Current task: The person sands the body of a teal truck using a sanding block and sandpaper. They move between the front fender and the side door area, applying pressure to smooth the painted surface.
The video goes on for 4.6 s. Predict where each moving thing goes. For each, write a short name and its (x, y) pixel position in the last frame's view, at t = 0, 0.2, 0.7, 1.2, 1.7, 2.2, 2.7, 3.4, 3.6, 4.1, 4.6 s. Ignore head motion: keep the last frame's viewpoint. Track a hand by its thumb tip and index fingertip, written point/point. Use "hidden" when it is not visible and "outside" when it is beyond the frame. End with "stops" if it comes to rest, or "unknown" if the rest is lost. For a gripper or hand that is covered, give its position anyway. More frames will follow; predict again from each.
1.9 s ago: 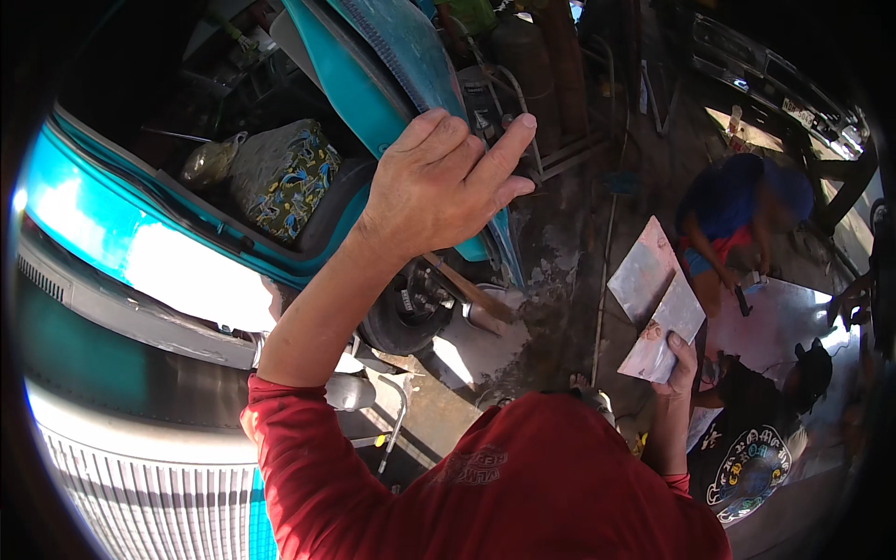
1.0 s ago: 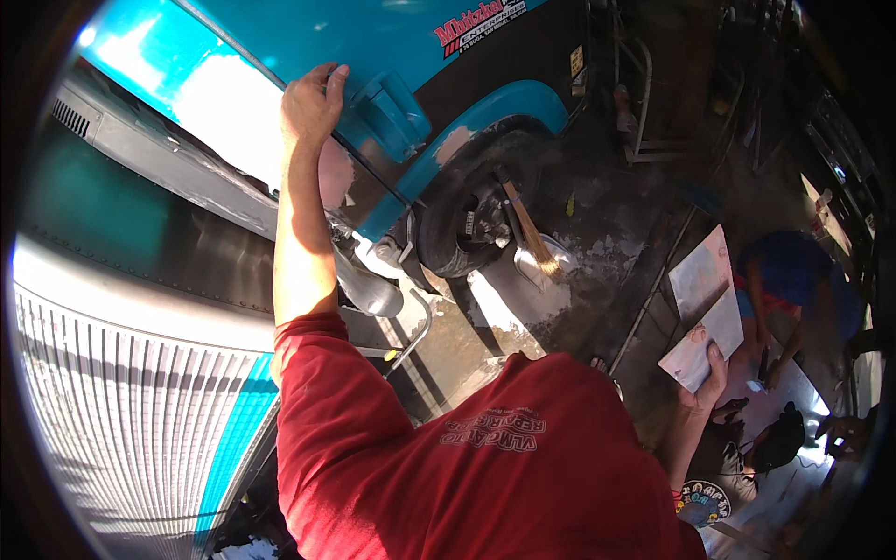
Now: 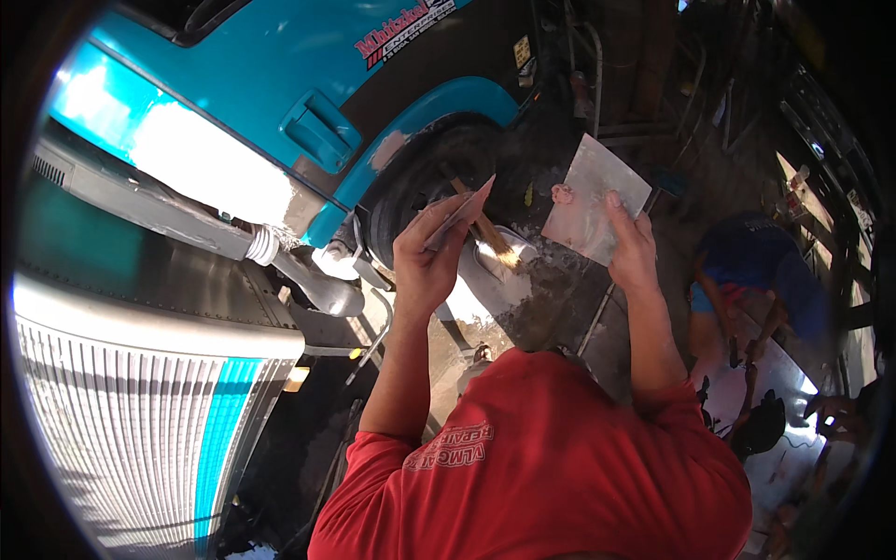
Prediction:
metal putty spreader with pink edge: (459, 214) (537, 233) (617, 224) (594, 155) (692, 165) (608, 100) (558, 161) (517, 152) (526, 156) (582, 242) (571, 190)
square gray metal putty spreader: (596, 200) (626, 175) (651, 174) (608, 189) (650, 99) (630, 186) (600, 143) (573, 137) (578, 141) (547, 162) (645, 158)
left hand: (463, 228)/(467, 200) (523, 239)/(540, 213) (607, 226)/(627, 210) (587, 163)/(597, 146) (691, 187)/(701, 173) (607, 106)/(601, 92) (545, 176)/(557, 153) (542, 163)/(523, 146) (552, 174)/(538, 148) (563, 222)/(565, 211) (578, 190)/(571, 169)
right hand: (614, 195)/(598, 193) (640, 176)/(615, 168) (654, 185)/(645, 152) (602, 192)/(588, 186) (659, 83)/(624, 95) (626, 155)/(618, 167) (602, 130)/(593, 134) (570, 142)/(561, 132) (573, 146)/(564, 138) (564, 187)/(558, 179) (652, 154)/(638, 163)

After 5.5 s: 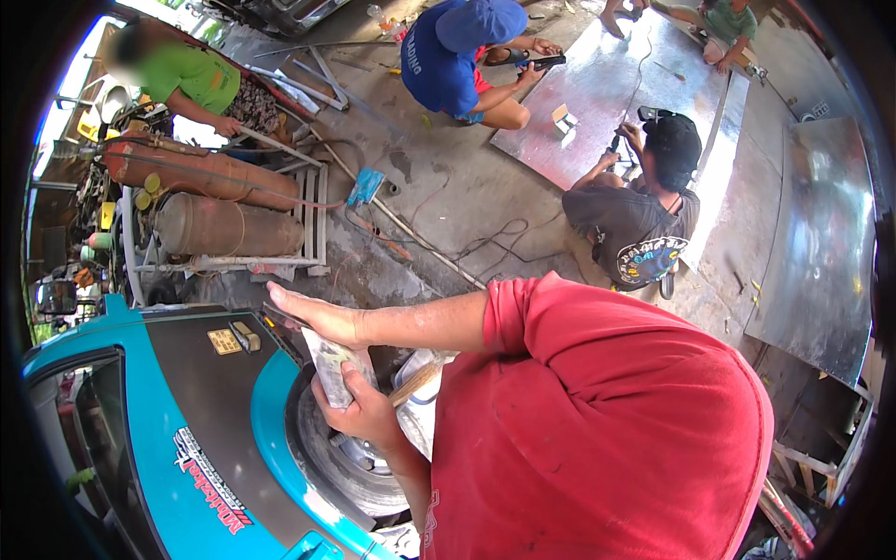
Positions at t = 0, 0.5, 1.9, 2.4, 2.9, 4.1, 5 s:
metal putty spreader with pink edge: (340, 367) (308, 352) (325, 430) (301, 428) (287, 429) hidden outside
square gray metal putty spreader: (287, 318) (323, 334) (372, 421) (350, 427) (339, 455) (370, 439) (360, 418)
left hand: (342, 364)/(323, 362) (333, 356)/(323, 361) (321, 465)/(319, 436) (342, 447)/(331, 422) (362, 423)/(355, 410) unknown
right hand: (279, 288)/(266, 297) (282, 314)/(281, 333) (354, 414)/(356, 419) (321, 420)/(328, 427) (320, 442)/(325, 445) (351, 434)/(358, 437) (344, 409)/(348, 411)

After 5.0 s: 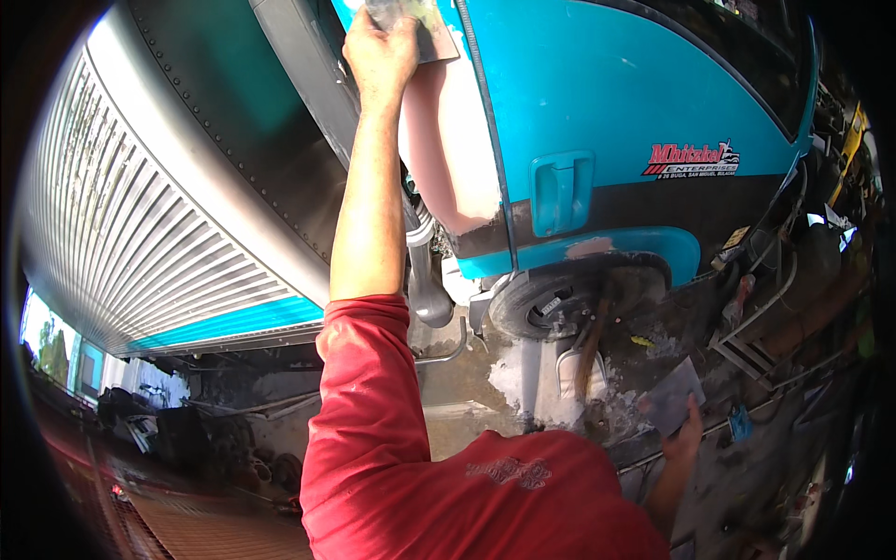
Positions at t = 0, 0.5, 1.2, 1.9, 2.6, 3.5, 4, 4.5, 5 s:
metal putty spreader with pink edge: (416, 28) (423, 50) (455, 120) (483, 212) (500, 265) (570, 301) (609, 392) (538, 354) (528, 309)
square gray metal putty spreader: (672, 396) (678, 409) (674, 398) (668, 404) (664, 408) (614, 318) (636, 336) (626, 364) (552, 290)
left hand: (413, 15)/(393, 4) (417, 53)/(399, 28) (453, 139)/(436, 111) (481, 228)/(468, 201) (496, 279)/(493, 270) (579, 328)/(585, 315) (613, 380)/(615, 382) (535, 356)/(530, 359) (520, 333)/(530, 309)
right hand: (693, 396)/(682, 387) (701, 406)/(689, 394) (694, 395)/(680, 385) (689, 401)/(675, 390) (687, 404)/(672, 393) (622, 317)/(621, 305) (646, 327)/(638, 319) (638, 358)/(634, 346) (566, 284)/(565, 263)

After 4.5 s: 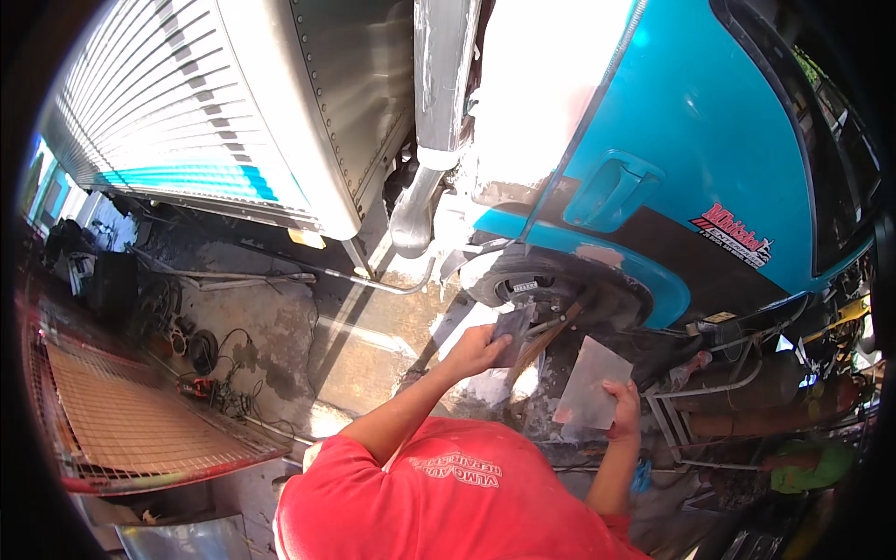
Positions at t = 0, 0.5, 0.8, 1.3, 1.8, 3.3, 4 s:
metal putty spreader with pink edge: (511, 336) (534, 291) (545, 266) (516, 254) (512, 309) (541, 21) (534, 5)
square gray metal putty spreader: (592, 385) (564, 284) (549, 292) (501, 300) (554, 282) (551, 416) (553, 409)
left hand: (509, 337)/(500, 337) (517, 313)/(536, 293) (527, 286)/(540, 268) (504, 263)/(514, 247) (496, 312)/(516, 287) (500, 12)/(523, 8) (517, 16)/(534, 3)
right hand: (607, 386)/(606, 372) (586, 286)/(587, 262) (571, 282)/(563, 258) (497, 281)/(525, 266) (597, 286)/(575, 249) (586, 409)/(578, 412) (586, 400)/(577, 407)

